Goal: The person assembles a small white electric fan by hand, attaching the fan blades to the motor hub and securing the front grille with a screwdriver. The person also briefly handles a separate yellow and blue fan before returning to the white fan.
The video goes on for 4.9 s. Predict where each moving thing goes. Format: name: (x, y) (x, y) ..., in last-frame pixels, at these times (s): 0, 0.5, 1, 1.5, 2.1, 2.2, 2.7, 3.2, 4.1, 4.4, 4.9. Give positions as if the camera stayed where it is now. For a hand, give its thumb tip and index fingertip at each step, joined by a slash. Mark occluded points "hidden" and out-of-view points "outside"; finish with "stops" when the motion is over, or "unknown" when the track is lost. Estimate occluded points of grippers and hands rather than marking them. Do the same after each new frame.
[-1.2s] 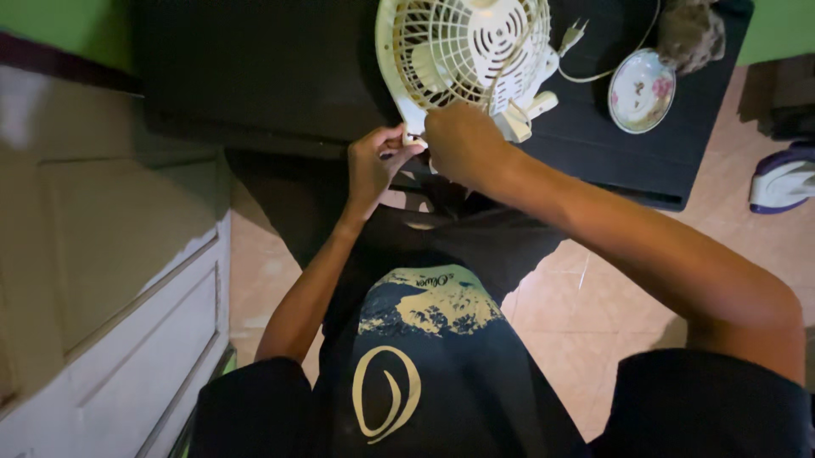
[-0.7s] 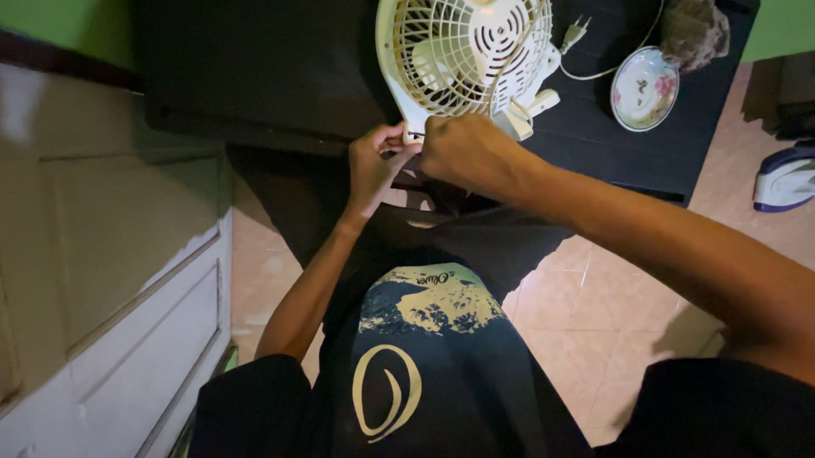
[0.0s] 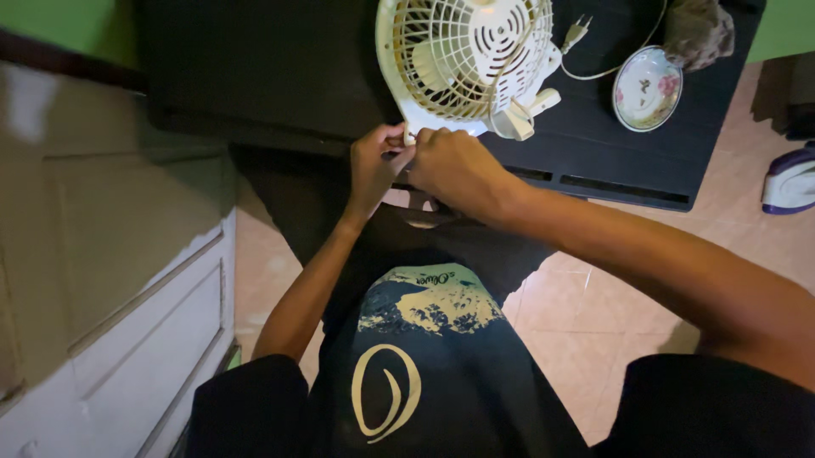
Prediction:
small white electric fan: (466, 55) (460, 53) (444, 47) (430, 42) (448, 31) (444, 30) (444, 28) (450, 9) (452, 21) (454, 25) (456, 31)
thin metal screwdriver: hidden hidden (499, 153) (631, 86) (629, 80) (628, 80) (678, 53) outside (441, 19) (434, 22) (395, 13)
left hand: (414, 146)/(408, 128) (413, 149)/(409, 129) (359, 90)/(360, 86) (344, 13)/(344, 17) (368, 48)/(357, 26) (360, 44)/(356, 26) (366, 67)/(360, 49) (399, 58)/(390, 26) (374, 29)/(373, 17) stops
right hand: (436, 173)/(432, 163) (432, 170)/(432, 163) (521, 167)/(519, 169) (615, 103)/(629, 103) (621, 93)/(626, 97) (618, 97)/(623, 100) (646, 77)/(635, 89) (438, 24)/(435, 32) (477, 37)/(463, 16) (484, 35)/(452, 9) (438, 15)/(438, 12)

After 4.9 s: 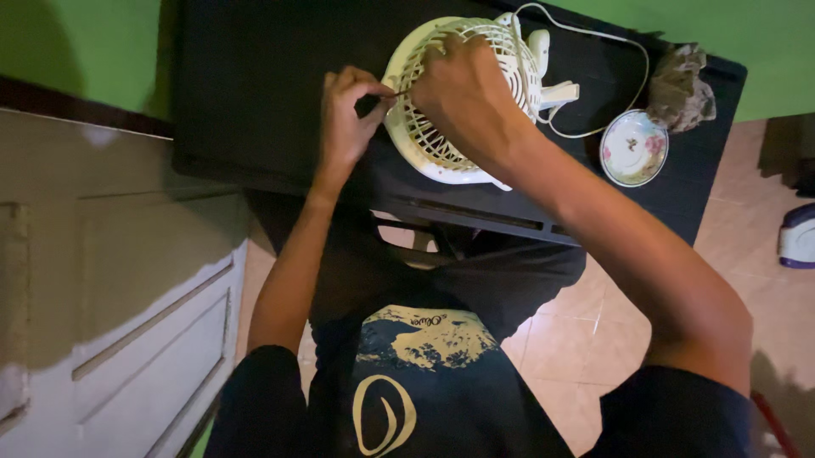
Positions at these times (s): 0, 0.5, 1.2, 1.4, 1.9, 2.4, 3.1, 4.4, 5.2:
thin metal screwdriver: (405, 93) hidden hidden hidden hidden (496, 92) (542, 59) (509, 66) (524, 54)
left hand: (390, 103)/(386, 94) (392, 95)/(372, 96) (399, 101)/(391, 98) (398, 103)/(389, 97) (393, 110)/(377, 73) (395, 100)/(396, 86) (397, 108)/(398, 104) (396, 93)/(396, 91) (401, 131)/(400, 126)
right hand: (442, 95)/(442, 92) (394, 90)/(395, 96) (401, 91)/(402, 94) (392, 95)/(384, 96) (443, 79)/(440, 83) (519, 103)/(514, 89) (548, 85)/(548, 67) (524, 91)/(522, 74) (535, 89)/(536, 72)

